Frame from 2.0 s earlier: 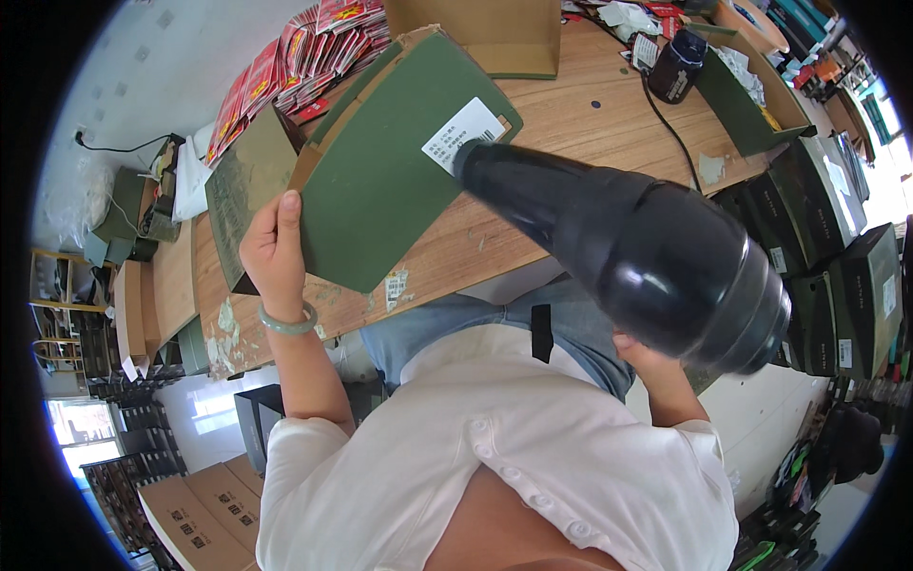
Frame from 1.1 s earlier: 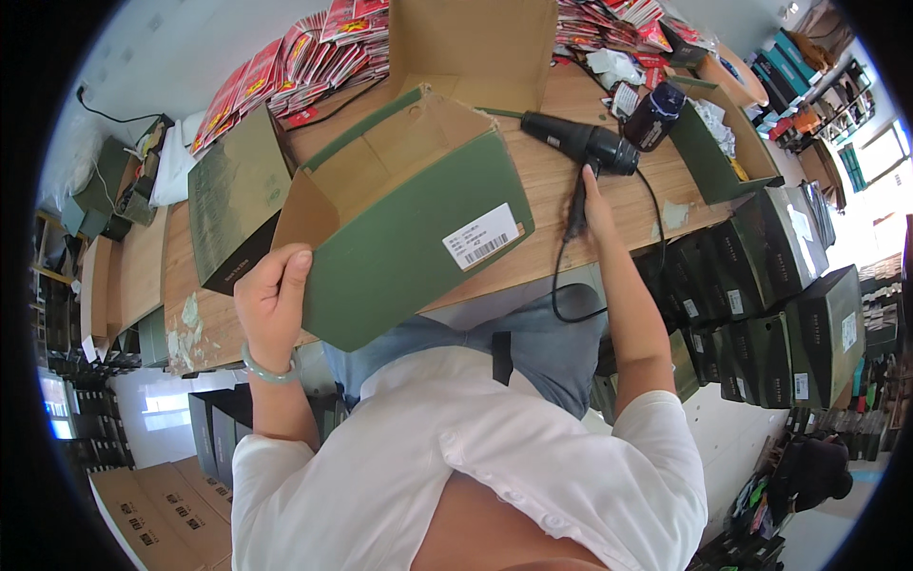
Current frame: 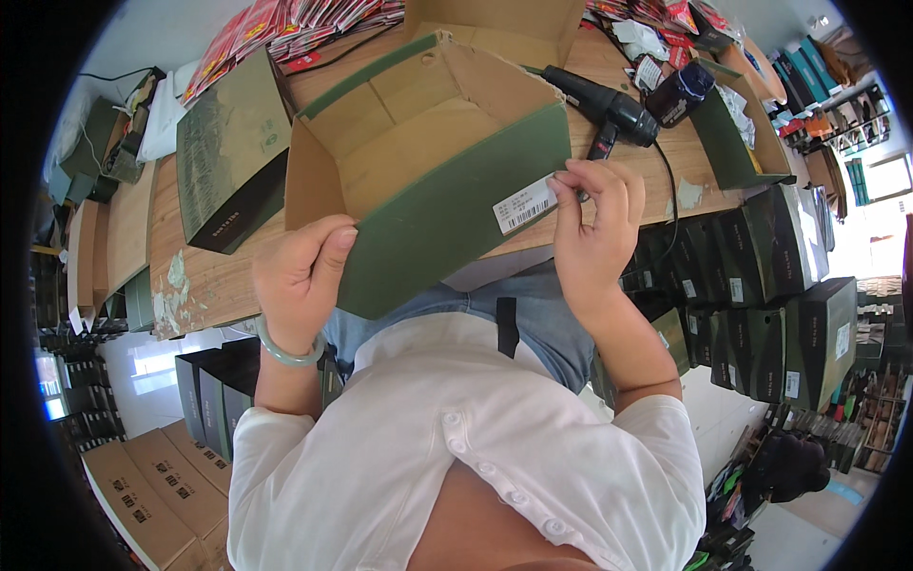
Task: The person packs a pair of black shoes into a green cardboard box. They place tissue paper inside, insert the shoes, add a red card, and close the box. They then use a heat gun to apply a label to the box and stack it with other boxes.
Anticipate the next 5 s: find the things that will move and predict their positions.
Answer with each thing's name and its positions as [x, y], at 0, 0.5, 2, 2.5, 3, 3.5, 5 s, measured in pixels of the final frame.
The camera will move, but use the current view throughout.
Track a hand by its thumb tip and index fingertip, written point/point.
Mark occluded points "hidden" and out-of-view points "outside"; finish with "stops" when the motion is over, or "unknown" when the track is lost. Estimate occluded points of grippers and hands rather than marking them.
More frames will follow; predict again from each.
torn green shoebox base: [425, 171] [431, 178] [436, 182] [437, 179] [440, 177] [440, 174] [464, 55]
white barcode sticker: [525, 206] [528, 212] [528, 228] [530, 225] [534, 235] [536, 249] [541, 266]
left hand: [353, 232]/[347, 223] [369, 230]/[364, 227] [377, 230]/[371, 227] [383, 231]/[376, 227] [380, 226]/[375, 223] [379, 219]/[373, 213] [203, 235]/[192, 232]
right hand: [562, 183]/[573, 164] [565, 192]/[565, 168] [566, 232]/[569, 224] [561, 223]/[563, 219] [561, 244]/[564, 245] [560, 255]/[575, 260] [531, 258]/[538, 247]

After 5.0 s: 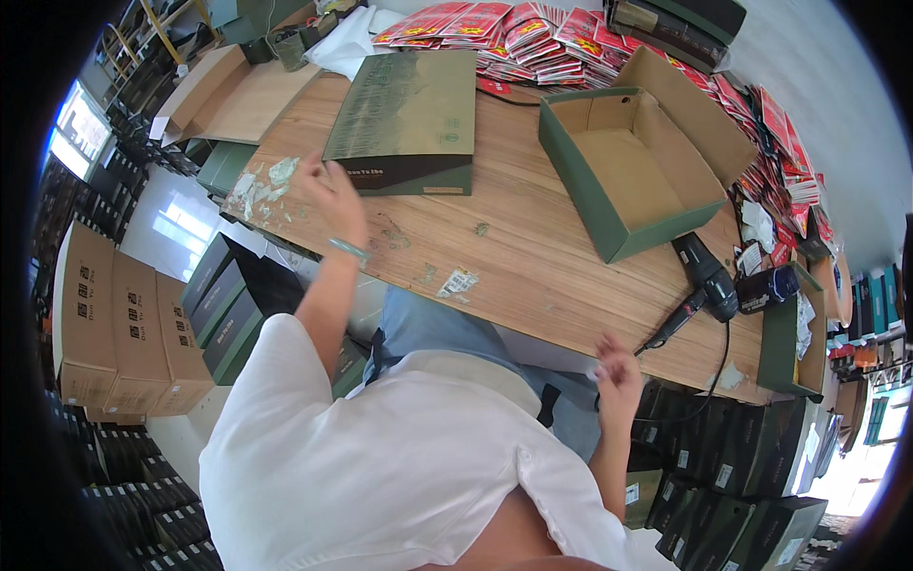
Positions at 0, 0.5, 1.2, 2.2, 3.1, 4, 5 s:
white barcode sticker: [595, 373] [447, 213] [539, 394] [619, 116] [582, 109] [577, 109] [574, 115]
green shoebox with landscape print: [405, 121] [410, 122] [443, 243] [477, 140] stops
left hand: [336, 166]/[327, 156] [333, 173]/[351, 178] [339, 303]/[381, 304] [368, 129]/[352, 108] [512, 140]/[551, 102] [512, 157]/[539, 123] [516, 165]/[539, 124]
right hand: [591, 363]/[601, 357] [453, 213]/[459, 207] [534, 386]/[539, 378] [610, 122]/[635, 116] [572, 120]/[614, 95] [572, 111]/[612, 93] [583, 70]/[616, 105]

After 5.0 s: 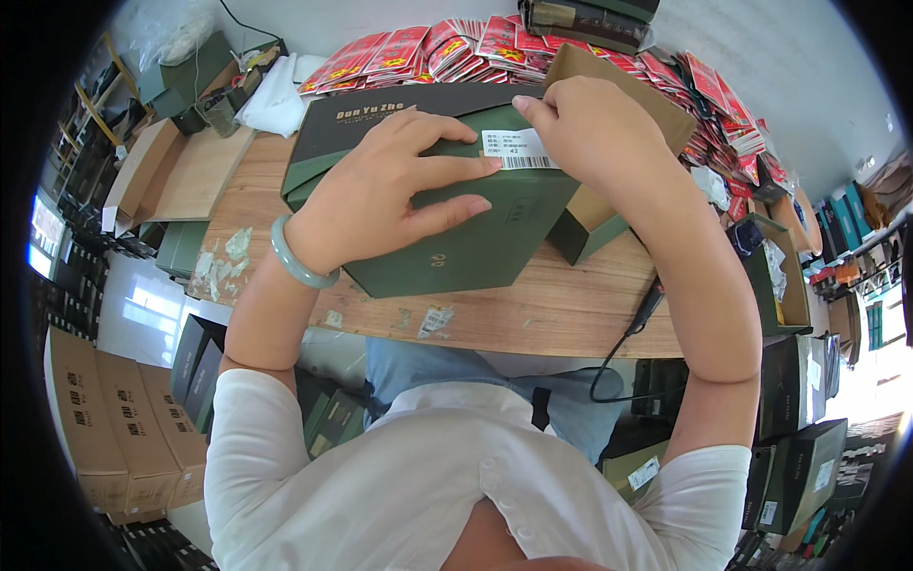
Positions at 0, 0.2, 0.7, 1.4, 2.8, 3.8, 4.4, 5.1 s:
torn green shoebox base: [585, 226] [585, 226] [585, 226] [585, 226] [585, 226] [585, 226] [596, 176] [489, 235]
torn shoebox lid with shipping label: [635, 89] [635, 89] [635, 89] [635, 89] [635, 89] [635, 89] [635, 89] [600, 124]
white barcode sticker: [518, 148] [517, 148] [508, 149] [482, 163] hidden hidden hidden hidden
green shoebox with landscape print: [431, 188] [430, 188] [427, 187] [430, 184] [394, 259] [262, 197] [238, 187] [238, 187]
left hand: [472, 212]/[486, 167] [473, 218]/[486, 164] [448, 194]/[456, 165] [437, 185]/[437, 156] [388, 381]/[397, 357] [281, 227]/[279, 232] [351, 250]/[354, 231] [427, 318]/[398, 277]
right hand: [520, 101]/[556, 126] [526, 107]/[564, 131] [457, 215]/[503, 128] [443, 210]/[493, 122] [466, 365]/[481, 304] [558, 335]/[554, 324] [578, 242]/[598, 217] [630, 183]/[641, 175]

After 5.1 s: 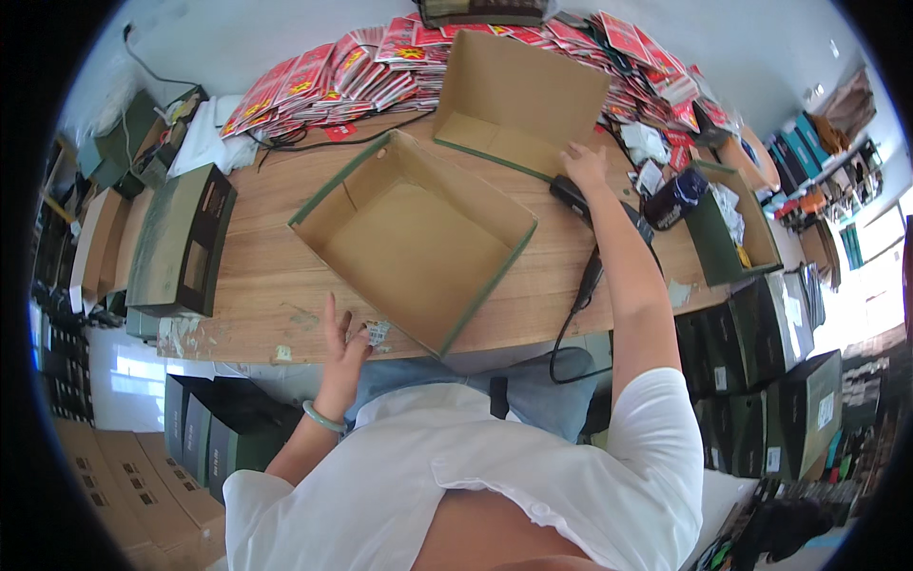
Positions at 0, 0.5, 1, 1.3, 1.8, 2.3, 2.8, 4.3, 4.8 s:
torn green shoebox base: [414, 240] [417, 238] [424, 331] [424, 331] [424, 288] [310, 368] [307, 540] hidden hidden
torn shoebox lid with shipping label: [519, 103] [460, 107] [470, 221] [470, 234] [420, 257] [299, 343] [289, 554] hidden hidden
left hand: [366, 334]/[335, 298] [390, 344]/[394, 301] [387, 338]/[373, 298] [362, 303]/[359, 268] [387, 334]/[386, 325] [289, 421]/[296, 396] [315, 562]/[315, 542] [244, 434]/[235, 437] [276, 466]/[248, 451]
right hand: [561, 156]/[573, 145] [527, 177]/[546, 136] [542, 330]/[538, 315] [589, 241]/[594, 213] [520, 302]/[528, 265] [455, 283]/[450, 256] [445, 247]/[447, 226] [467, 337]/[467, 313] [466, 341]/[464, 316]

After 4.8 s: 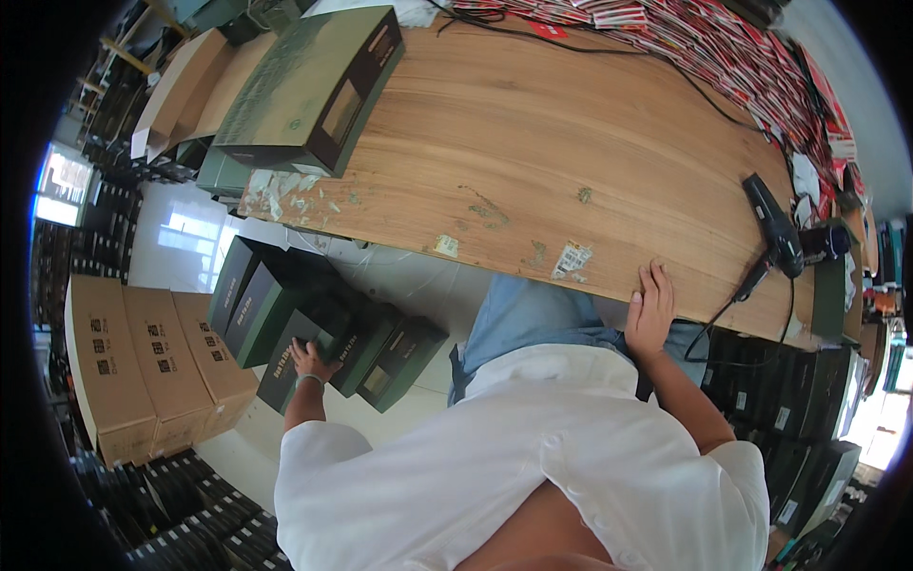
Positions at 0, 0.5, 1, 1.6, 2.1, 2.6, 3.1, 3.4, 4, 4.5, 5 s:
black hair dryer: [776, 231] [776, 231] [776, 231] [791, 189] stops
green shoebox with landscape print: [300, 360] [307, 341] [297, 330] [322, 331] [502, 184] [657, 201] [630, 233] [575, 213] [570, 156] [559, 136] [485, 127]
left hand: [335, 363]/[307, 339] [329, 350]/[284, 314] [328, 346]/[291, 301] [311, 386]/[242, 358] [578, 401]/[598, 316] [548, 143]/[531, 100] [473, 204]/[487, 204] [389, 204]/[430, 197] [449, 204]/[462, 171] [443, 206]/[465, 169] [375, 178]/[391, 153]
right hand: [639, 295]/[646, 269] [638, 296]/[645, 271] [675, 283]/[693, 260] [768, 233]/[785, 225] [678, 249]/[654, 218] [707, 292]/[694, 276] [718, 314]/[700, 307] [726, 295]/[700, 292] [763, 242]/[763, 199] [615, 139]/[639, 98] [585, 98]/[586, 84]

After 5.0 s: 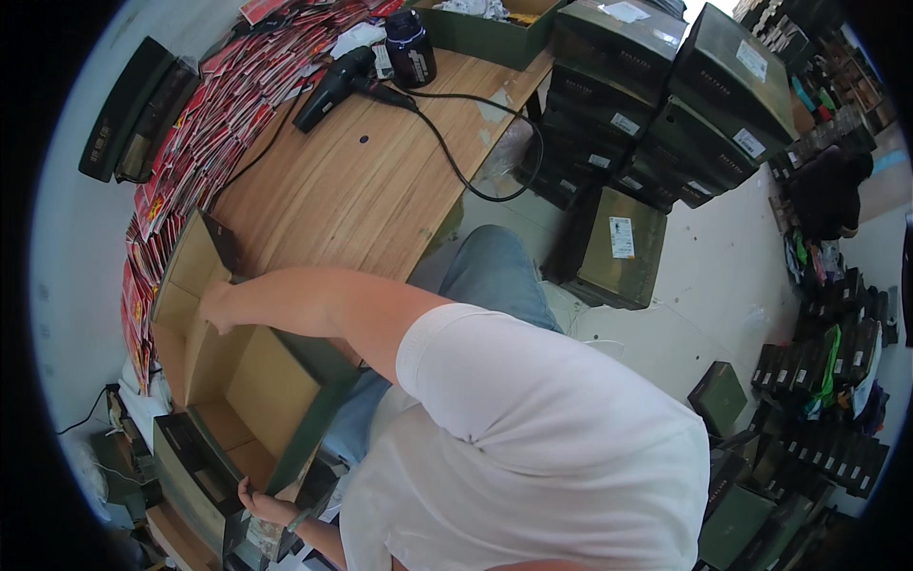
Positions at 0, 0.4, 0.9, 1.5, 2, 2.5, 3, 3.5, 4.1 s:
green shoebox with landscape print: [250, 378] [217, 425] [223, 395] [215, 399] stops
green shoebox with shipping label: [613, 246] [613, 246] [613, 251] [585, 253] [590, 252] [603, 270] [546, 213] [324, 240] [376, 213]
left hand: [255, 490]/[242, 474] [247, 522]/[230, 509] [299, 363]/[295, 332] [341, 344]/[348, 321] [366, 319]/[380, 298] [381, 324]/[396, 300] [400, 324]/[393, 289] [303, 340]/[289, 319] [249, 250]/[242, 244]
right hand: [219, 327]/[212, 317] [416, 223]/[403, 206] [637, 297]/[644, 311] [591, 287]/[577, 292] [598, 283]/[588, 280] [640, 301]/[625, 292] [634, 275]/[601, 258] [379, 293]/[395, 272] [485, 165]/[491, 163]

